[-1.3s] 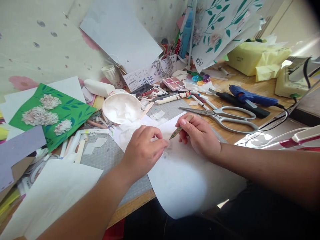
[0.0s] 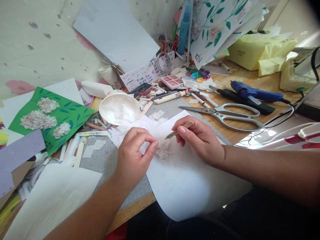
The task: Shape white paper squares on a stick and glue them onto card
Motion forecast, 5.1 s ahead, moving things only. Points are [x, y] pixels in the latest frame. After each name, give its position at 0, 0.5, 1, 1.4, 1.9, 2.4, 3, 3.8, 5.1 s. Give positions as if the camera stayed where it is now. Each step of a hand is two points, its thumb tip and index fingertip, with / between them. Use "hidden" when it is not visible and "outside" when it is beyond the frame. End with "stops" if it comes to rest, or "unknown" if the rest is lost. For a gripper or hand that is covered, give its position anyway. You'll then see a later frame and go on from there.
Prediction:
thin pointed shaping stick: [179, 130] [181, 129] [175, 140] [171, 141] [172, 136] [178, 144] [184, 131] [174, 138] [179, 133]
small white paper square: [158, 141] [163, 141] [166, 144] [165, 144] [166, 150] [167, 148] [165, 153] [163, 148] hidden
left hand: [154, 141]/[155, 145] [161, 143]/[162, 147] [165, 142]/[167, 144] [163, 143]/[164, 143] [164, 152]/[164, 153] [163, 151]/[162, 154] [161, 153]/[162, 155] [159, 149]/[162, 146] [155, 150]/[159, 151]
right hand: [178, 128]/[177, 135] [179, 124]/[181, 132] [171, 141]/[173, 148] [166, 141]/[170, 148] [168, 132]/[174, 141] [175, 145]/[175, 149] [182, 127]/[187, 137] [170, 138]/[174, 144] [174, 129]/[181, 137]

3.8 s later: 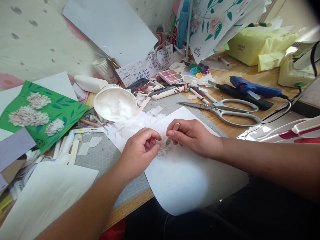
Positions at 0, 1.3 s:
thin pointed shaping stick: [173, 133] [177, 128]
right hand: [168, 133]/[172, 140] [172, 125]/[180, 133]

